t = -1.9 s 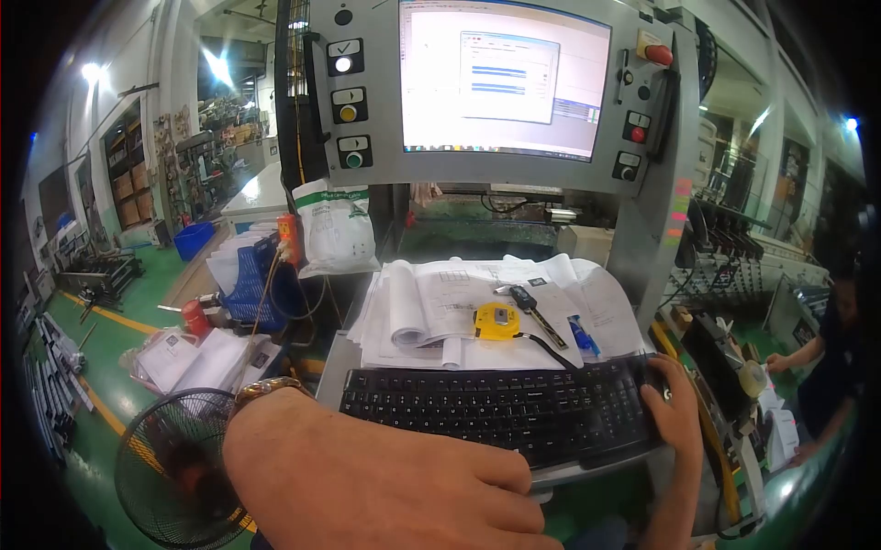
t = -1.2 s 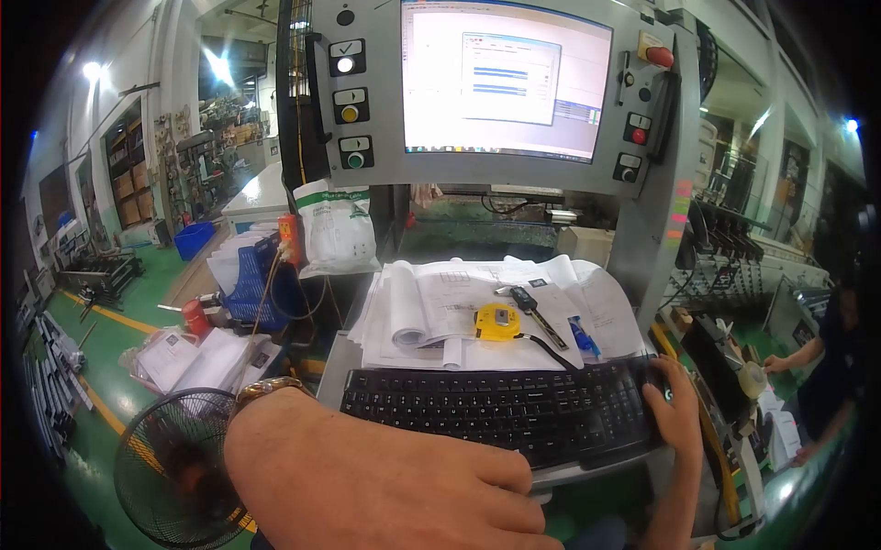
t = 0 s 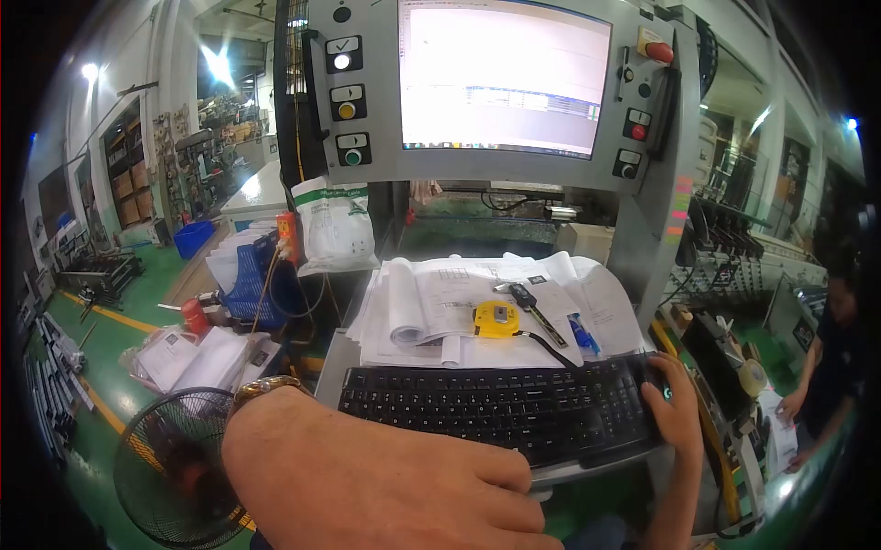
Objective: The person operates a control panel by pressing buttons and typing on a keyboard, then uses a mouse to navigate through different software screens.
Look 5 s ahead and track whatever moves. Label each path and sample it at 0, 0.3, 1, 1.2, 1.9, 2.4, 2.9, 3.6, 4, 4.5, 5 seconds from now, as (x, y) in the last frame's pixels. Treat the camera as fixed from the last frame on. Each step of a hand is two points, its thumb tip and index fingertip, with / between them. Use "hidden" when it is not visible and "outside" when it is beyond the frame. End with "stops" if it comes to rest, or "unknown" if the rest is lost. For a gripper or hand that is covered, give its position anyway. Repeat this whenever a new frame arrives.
right hand: (649, 391)/(655, 361) (648, 391)/(657, 360) (652, 396)/(659, 360) (651, 397)/(658, 361) (652, 399)/(656, 367) (653, 400)/(657, 367) (669, 382)/(677, 361) (642, 431)/(643, 413) (641, 403)/(641, 386) (646, 382)/(643, 370) (649, 416)/(647, 405)

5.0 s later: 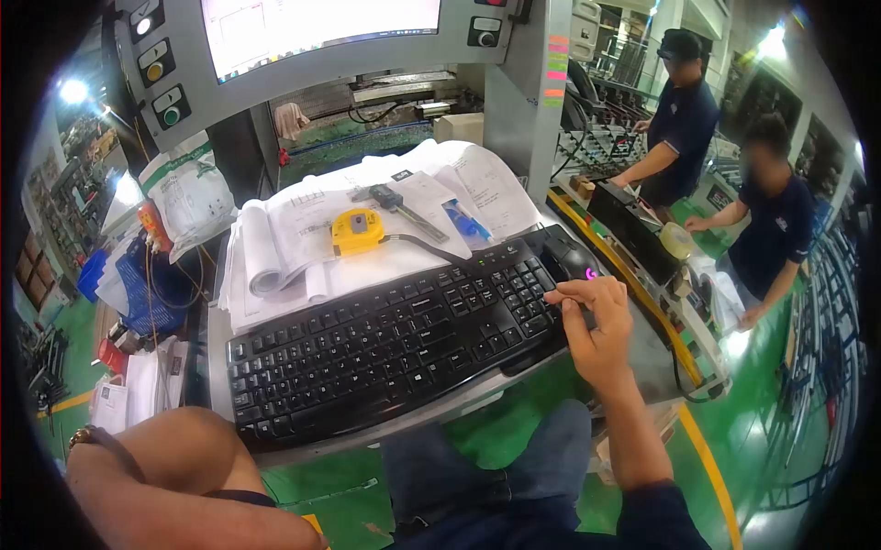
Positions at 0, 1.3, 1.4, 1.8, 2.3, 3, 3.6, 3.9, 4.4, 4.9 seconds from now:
right hand: (570, 301)/(563, 289) (573, 313)/(561, 303) (572, 313)/(560, 303) (571, 313)/(560, 303) (574, 311)/(565, 302) (563, 303)/(553, 292) (552, 290)/(536, 271) (547, 295)/(534, 275) (498, 338)/(484, 322) (488, 346)/(464, 330)

